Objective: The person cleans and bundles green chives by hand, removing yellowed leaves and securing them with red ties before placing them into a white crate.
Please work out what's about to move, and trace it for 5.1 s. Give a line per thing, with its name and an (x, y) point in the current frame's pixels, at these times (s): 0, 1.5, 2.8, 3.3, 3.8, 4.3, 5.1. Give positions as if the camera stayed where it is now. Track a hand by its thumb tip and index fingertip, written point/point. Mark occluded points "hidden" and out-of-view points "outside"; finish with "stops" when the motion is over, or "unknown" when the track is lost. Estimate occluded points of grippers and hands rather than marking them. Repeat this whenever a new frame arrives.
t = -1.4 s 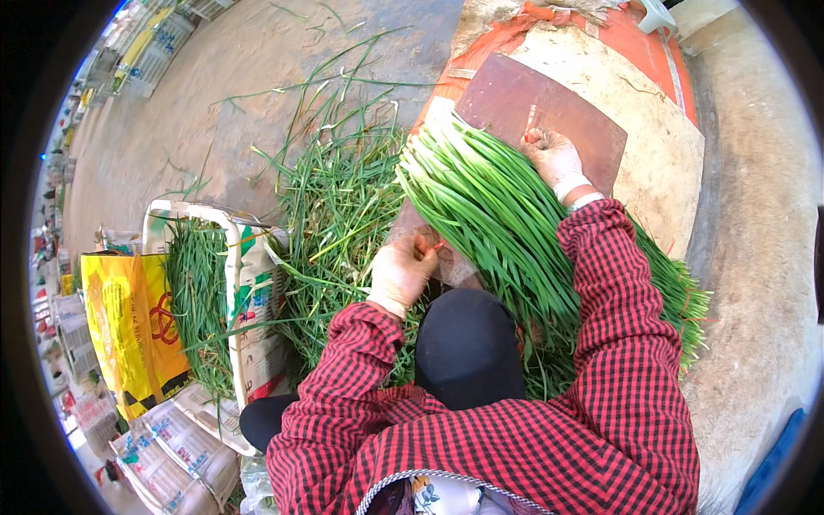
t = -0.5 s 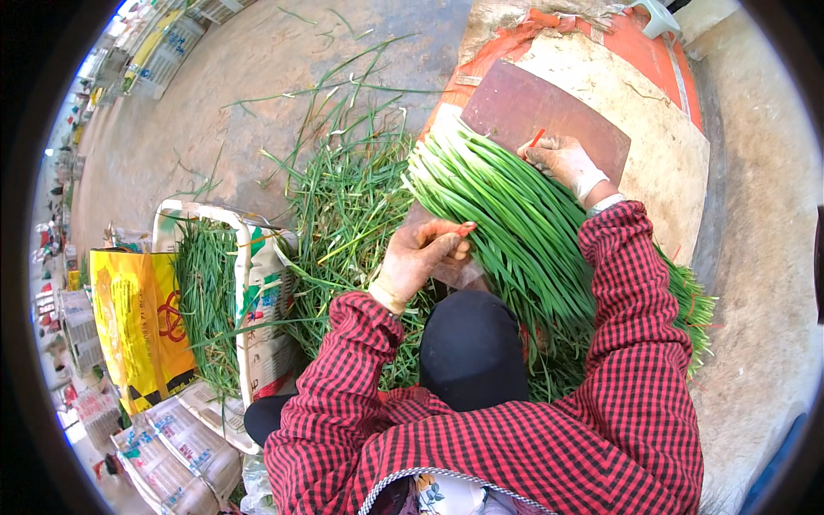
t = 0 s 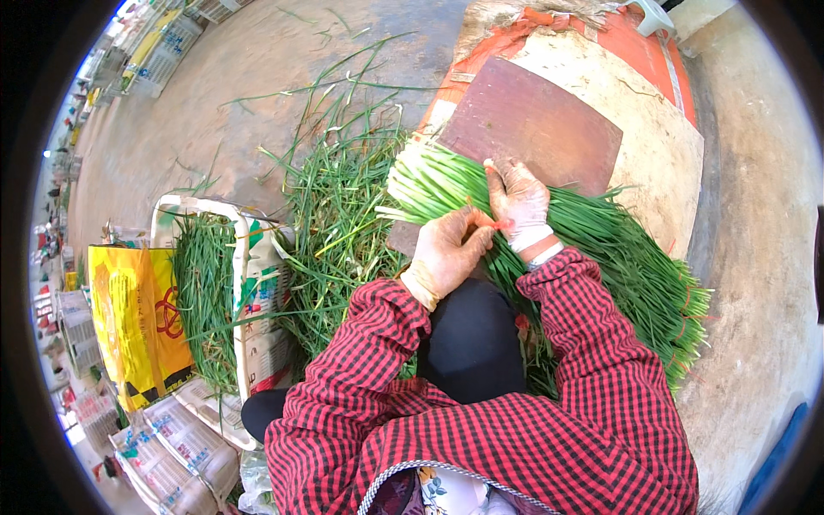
bundle of trimmed green chives: (496, 212) (474, 211) (561, 190) (569, 165) (534, 153) (616, 156) (541, 177)
red plastic tie: (498, 225) (490, 179) (510, 194) (492, 192) (519, 176) (487, 189) (449, 213)
left hand: (490, 231)/(491, 230) (490, 181)/(488, 194) (462, 207)/(446, 148) (493, 238)/(468, 157) (515, 217)/(499, 158) (514, 249)/(502, 158) (454, 263)/(422, 192)
right hand: (488, 170)/(494, 167) (499, 172)/(496, 164) (522, 206)/(521, 201) (516, 123)/(513, 124) (496, 250)/(512, 204) (490, 222)/(499, 185) (459, 235)/(452, 216)

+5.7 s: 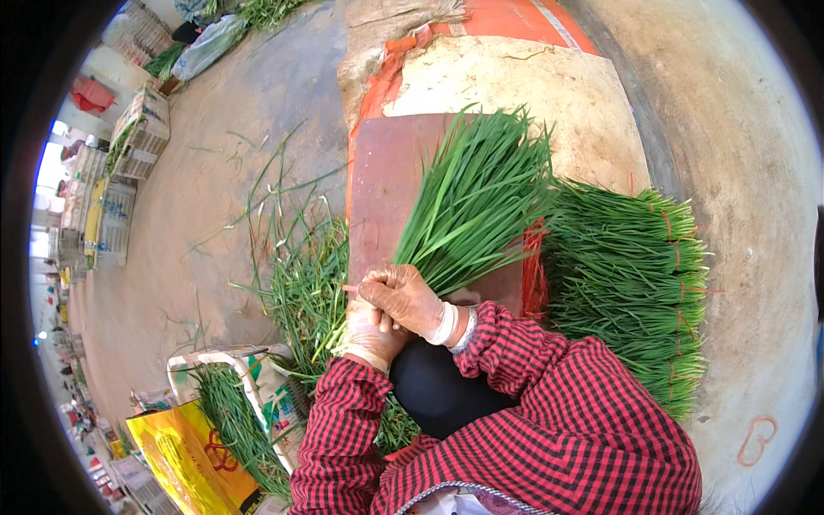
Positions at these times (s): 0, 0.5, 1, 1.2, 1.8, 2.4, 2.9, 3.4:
bundle of trimmed green chives: (463, 212) (430, 340) (684, 466) (663, 485) (620, 442) (662, 395) stops
red plastic tie: (354, 288) (373, 423) (694, 373) (684, 466) (637, 441) hidden hidden hidden
left hand: (415, 298)/(400, 293) (358, 389)/(397, 352) (364, 386)/(362, 373) (353, 408)/(349, 400) (359, 423)/(357, 414) (373, 440)/(371, 431) (367, 458)/(360, 446) (502, 352)/(523, 331)
right hand: (361, 285)/(364, 303) (426, 403)/(391, 309) (686, 393)/(698, 375) (678, 459)/(685, 453) (629, 447)/(632, 446) (673, 332)/(679, 319) (541, 306)/(534, 321) (527, 310)/(526, 313)

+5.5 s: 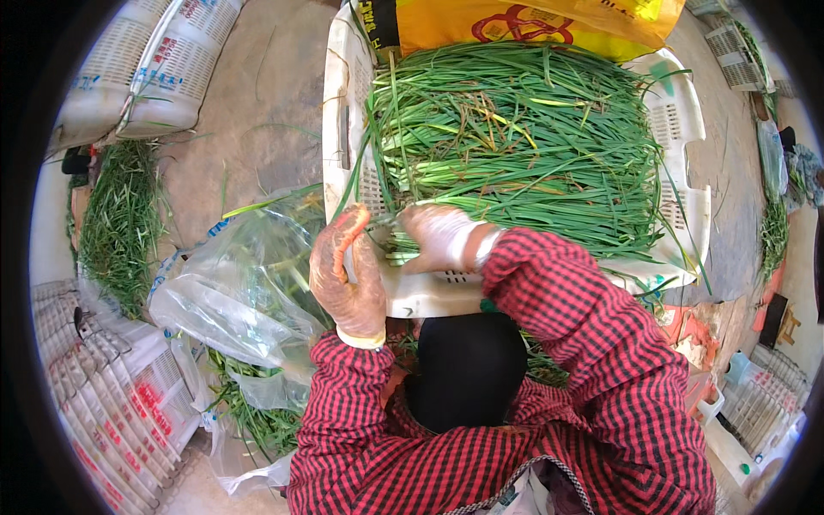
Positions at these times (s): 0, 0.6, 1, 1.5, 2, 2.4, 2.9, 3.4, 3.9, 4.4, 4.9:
bunch of loose green chives: (496, 225) (501, 232) (501, 231) (502, 231) (643, 227) (658, 241) (623, 250) (719, 335) (674, 457) (655, 435) (639, 378)
left hand: (359, 234)/(364, 216) (375, 239)/(380, 223) (376, 236)/(380, 223) (378, 240)/(381, 225) (379, 235)/(378, 222) (408, 221)/(398, 197) (476, 227)/(472, 218) (722, 418)/(784, 306) (687, 474)/(706, 448) (652, 440)/(661, 438) (645, 385)/(661, 411)
right hand: (416, 260)/(417, 226) (447, 244)/(427, 227) (449, 232)/(432, 170) (460, 235)/(449, 210) (657, 210)/(671, 171) (676, 227)/(685, 192) (635, 247)/(649, 207) (725, 307)/(746, 304) (607, 503)/(701, 433) (648, 476)/(673, 432) (639, 421)/(656, 403)

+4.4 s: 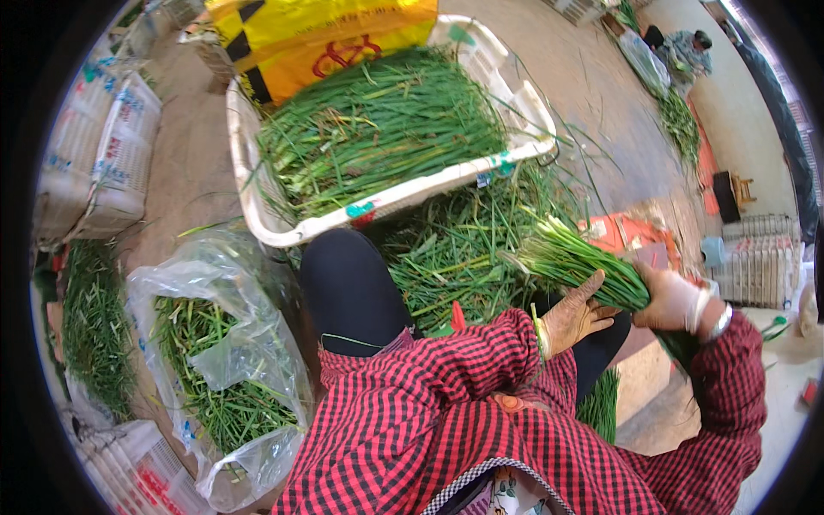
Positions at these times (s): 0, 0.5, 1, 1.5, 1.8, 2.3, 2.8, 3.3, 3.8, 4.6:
bunch of loose green chives: (605, 277) (555, 244) (546, 242) (568, 251) (505, 286) (530, 241) (462, 294) (403, 303) (395, 274) (416, 287)
left hand: (597, 273)/(619, 281) (561, 243)/(602, 261) (537, 245)/(582, 254) (546, 258)/(571, 283) (509, 285)/(515, 289) (483, 332)/(503, 278) (402, 406)/(420, 347) (363, 408)/(373, 353) (372, 393)/(370, 341) (386, 397)/(393, 351)
right hand: (635, 322)/(629, 271) (582, 278)/(594, 261) (556, 280)/(567, 217) (594, 309)/(602, 289) (500, 332)/(507, 309) (634, 220)/(624, 196) (545, 259)/(528, 256) (643, 215)/(625, 208) (542, 249)/(532, 234) (538, 282)/(525, 278)

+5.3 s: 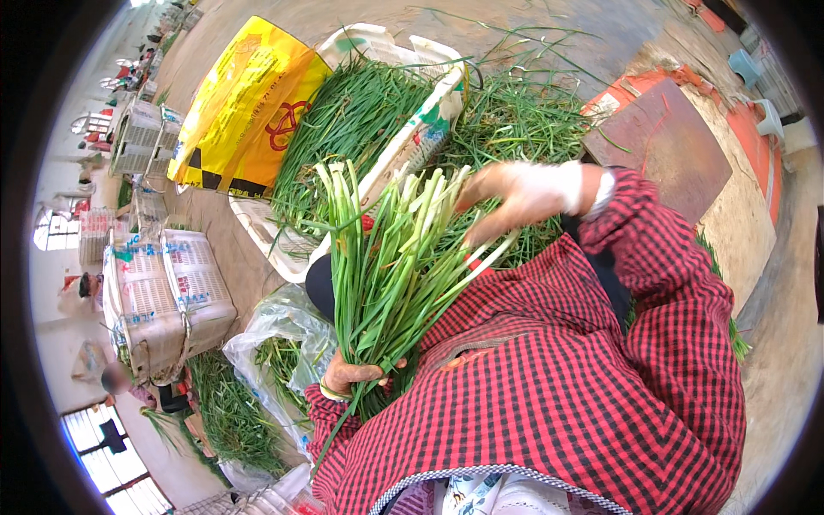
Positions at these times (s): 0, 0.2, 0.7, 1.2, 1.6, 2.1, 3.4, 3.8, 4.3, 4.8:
bunch of loose green chives: (386, 283) (389, 286) (381, 288) (385, 271) (380, 279) (395, 278) (418, 300) (402, 290) (404, 282) (419, 296)
left hand: (376, 374)/(391, 331) (380, 373)/(392, 330) (383, 370)/(389, 331) (395, 355)/(401, 315) (376, 367)/(390, 324) (397, 363)/(402, 326) (409, 373)/(415, 335) (390, 367)/(389, 330) (394, 368)/(396, 331) (397, 379)/(401, 336)
right hand: (476, 236)/(468, 213) (461, 270)/(459, 258) (538, 147)/(545, 135) (434, 218)/(441, 225) (532, 113)/(535, 105) (455, 162)/(451, 173) (459, 269)/(456, 260) (553, 126)/(553, 129) (453, 224)/(454, 218) (545, 112)/(557, 114)

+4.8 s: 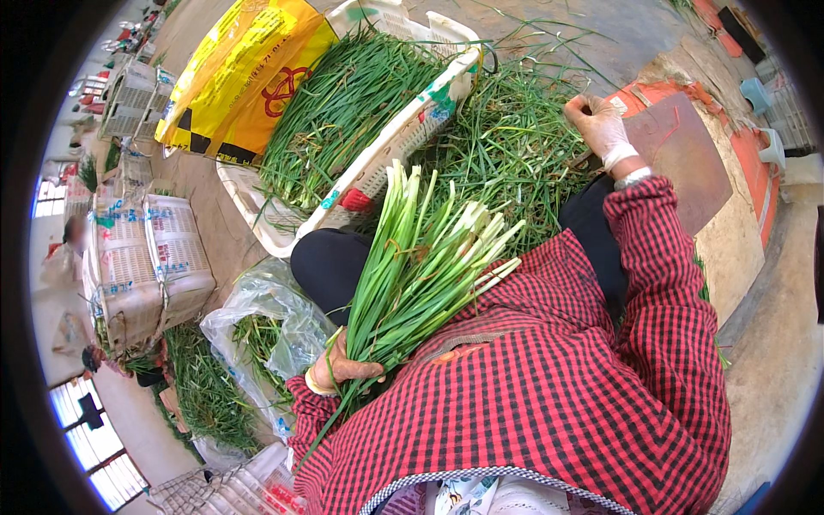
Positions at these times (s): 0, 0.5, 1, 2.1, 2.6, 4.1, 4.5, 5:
bunch of loose green chives: (409, 283) (420, 288) (410, 268) (416, 255) (385, 244) (316, 220) (358, 233) (390, 238)
left hand: (383, 371)/(388, 324) (385, 375)/(399, 326) (386, 356)/(392, 315) (399, 347)/(402, 308) (395, 329)/(390, 286) (338, 299)/(333, 261) (368, 334)/(353, 278) (378, 342)/(375, 281)
right hand: (557, 105)/(568, 109) (478, 224)/(474, 220) (471, 227)/(470, 213) (494, 173)/(497, 167) (417, 234)/(418, 225) (556, 181)/(546, 183) (426, 141)/(422, 115) (439, 163)/(439, 155)

